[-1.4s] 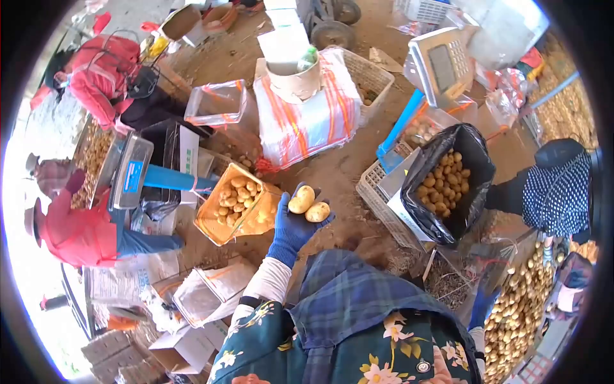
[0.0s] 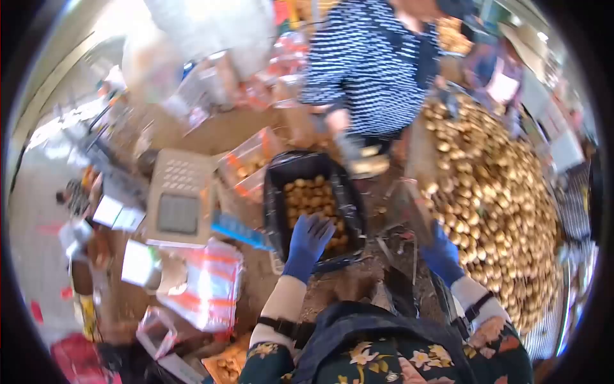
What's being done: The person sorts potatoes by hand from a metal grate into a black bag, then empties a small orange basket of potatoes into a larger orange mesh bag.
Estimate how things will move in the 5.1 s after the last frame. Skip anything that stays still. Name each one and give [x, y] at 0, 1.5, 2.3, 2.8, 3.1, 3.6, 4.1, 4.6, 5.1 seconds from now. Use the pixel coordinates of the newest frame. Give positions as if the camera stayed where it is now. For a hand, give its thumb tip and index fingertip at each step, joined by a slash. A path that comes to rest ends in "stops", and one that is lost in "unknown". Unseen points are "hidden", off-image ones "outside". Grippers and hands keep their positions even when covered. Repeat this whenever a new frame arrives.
potato: hidden hidden [466, 236] [468, 242] [461, 248] [454, 252] [450, 272] [432, 275] [449, 276]
potato: hidden hidden hidden hidden [521, 220] [496, 237] [460, 258] [440, 254] [455, 255]
potato: hidden hidden hidden hidden hidden hidden hidden [478, 248] [467, 263]
left hand: [298, 216]/[316, 215] [459, 230]/[459, 225] [464, 227]/[465, 226] [461, 222]/[470, 225] [461, 223]/[470, 229] [458, 227]/[467, 231] [460, 245]/[464, 253] [430, 240]/[451, 251] [451, 244]/[464, 248]
right hand: [421, 246]/[435, 222] [497, 196]/[500, 194] [497, 220]/[499, 204] [509, 208]/[512, 204] [527, 217]/[520, 211] [470, 222]/[476, 214] [487, 247]/[490, 234] [475, 257]/[481, 241] [475, 264]/[478, 246]

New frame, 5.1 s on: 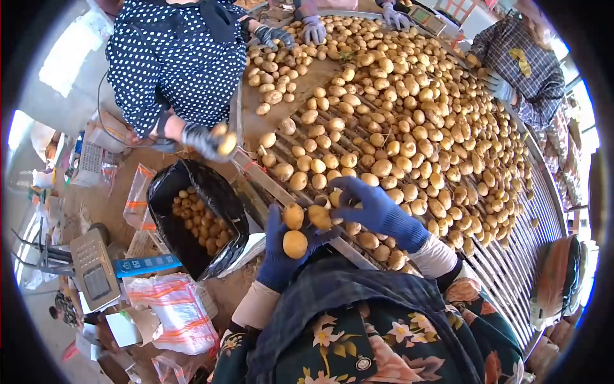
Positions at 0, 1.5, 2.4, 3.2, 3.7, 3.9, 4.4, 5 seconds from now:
potato: [295, 244] [233, 251] hidden hidden hidden hidden hidden hidden
potato: [294, 216] [218, 230] hidden hidden hidden hidden hidden hidden
potato: [319, 217] [236, 231] hidden hidden hidden hidden hidden hidden
potato: [337, 198] [226, 213] hidden hidden hidden hidden hidden hidden
small round potato: hidden hidden [278, 240] [264, 251] [282, 246] [285, 236] [295, 219] [253, 230]
pair of oval potatoes: hidden hidden hidden hidden [285, 221] [295, 206] [302, 187] [281, 204]
left hand: [277, 207]/[308, 200] [200, 229]/[227, 210] [269, 225]/[283, 223] [255, 232]/[264, 221] [294, 238]/[283, 208] [297, 221]/[290, 190] [282, 182]/[306, 176] [236, 208]/[257, 204]
right hand: [339, 211]/[339, 185] [360, 223]/[356, 213] [298, 204]/[289, 186] [280, 169]/[273, 166] [284, 226]/[274, 203] [292, 204]/[285, 196] [309, 189]/[311, 158] [279, 192]/[265, 185]

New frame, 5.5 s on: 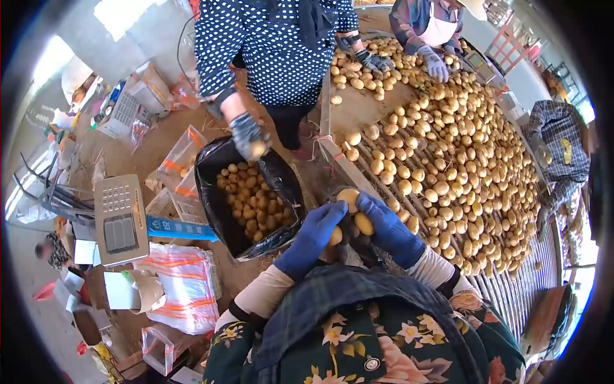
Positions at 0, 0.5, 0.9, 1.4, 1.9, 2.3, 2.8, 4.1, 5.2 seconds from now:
small round potato: [334, 235] [331, 238] [329, 237] [299, 256] [261, 248] [229, 236] [224, 205] hidden hidden
pair of oval potatoes: [356, 211] [354, 215] [349, 212] [344, 203] [280, 202] hidden hidden hidden hidden
left hand: [343, 203]/[353, 212] [350, 210]/[351, 214] [345, 214]/[347, 214] [317, 238]/[320, 227] [256, 247]/[265, 236] [217, 237]/[231, 228] [210, 207]/[217, 191] [218, 344]/[219, 343] [393, 193]/[392, 190]
right hand: [360, 201]/[342, 194] [361, 203]/[344, 193] [359, 204]/[341, 201] [351, 187]/[333, 188] [274, 196]/[271, 188] [320, 198]/[309, 176] [355, 198]/[348, 176] [370, 203]/[365, 185] [451, 241]/[469, 226]

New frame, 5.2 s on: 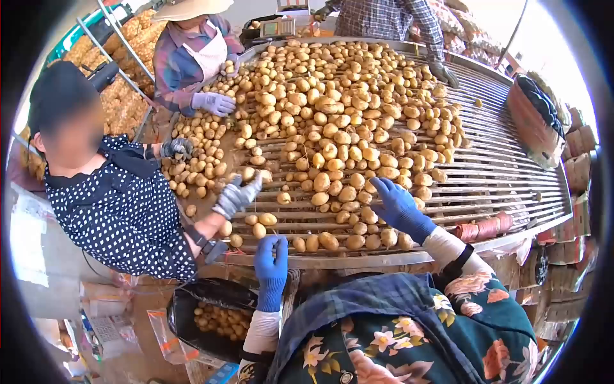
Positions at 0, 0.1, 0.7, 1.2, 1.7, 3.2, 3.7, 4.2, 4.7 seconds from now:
handful of potatoes: hidden hidden hidden hidden hidden [309, 258] [329, 249] [306, 250] [306, 252]
left hand: [283, 241]/[280, 240] [288, 237]/[284, 235] [287, 236]/[285, 235] [288, 234]/[285, 235] [285, 227]/[279, 225] [279, 253]/[303, 237] [304, 234]/[326, 222] [279, 246]/[299, 227] [279, 248]/[296, 231]
right hand: [373, 207]/[373, 179] [368, 203]/[367, 175] [328, 203]/[319, 193] [292, 188]/[285, 183] [303, 203]/[293, 195] [344, 233]/[330, 212] [353, 211]/[345, 197] [338, 173]/[327, 161] [326, 172]/[318, 161]

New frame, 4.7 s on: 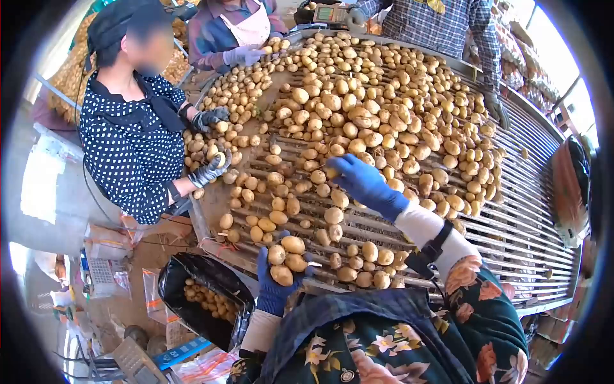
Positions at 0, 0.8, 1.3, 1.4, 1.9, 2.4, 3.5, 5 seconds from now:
handful of potatoes: [287, 259] [286, 258] [255, 276] [240, 287] [216, 325] hidden hidden hidden
pair of small potatoes: [332, 173] [368, 256] [337, 273] [330, 269] [290, 285] [267, 310] [206, 351] hidden
left hand: [260, 247]/[285, 235] [256, 243]/[286, 229] [229, 264]/[252, 250] [216, 277]/[234, 262] [200, 323]/[210, 311] [180, 316]/[190, 306] [192, 350]/[195, 339] outside
right hand: [337, 181]/[331, 166] [365, 243]/[349, 246] [335, 259]/[326, 254] [329, 252]/[319, 248] [281, 269]/[279, 266] [257, 297]/[255, 296] [282, 286]/[267, 270] [283, 296]/[266, 279]

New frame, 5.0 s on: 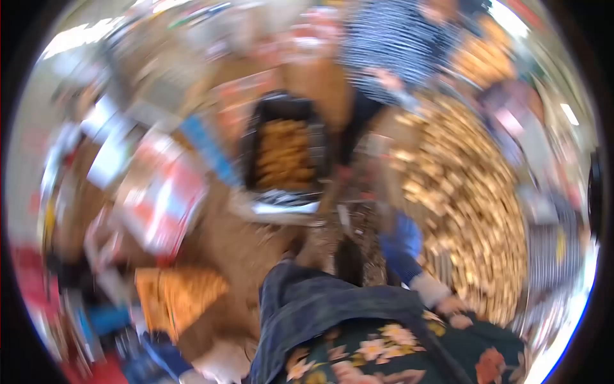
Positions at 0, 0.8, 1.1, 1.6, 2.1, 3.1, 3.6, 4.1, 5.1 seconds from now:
round potato: hidden hidden hidden [417, 299] [417, 297] [432, 287] [414, 284] [408, 276] [414, 272]
small potato: hidden hidden hidden hidden hidden hidden hidden [446, 265] [430, 261]
left hand: [147, 336]/[148, 331] [486, 243]/[505, 245] [437, 226]/[431, 232] [419, 254]/[417, 257] [420, 257]/[419, 261] [437, 287]/[439, 278] [423, 286]/[427, 280] [424, 261]/[425, 266] [430, 245]/[440, 264]
right hand: [384, 231]/[396, 211] [459, 306]/[464, 300] [445, 333]/[453, 330] [425, 319]/[453, 308] [416, 304]/[427, 298] [453, 291]/[449, 290] [438, 292]/[437, 291] [440, 268]/[448, 261] [459, 292]/[450, 276]

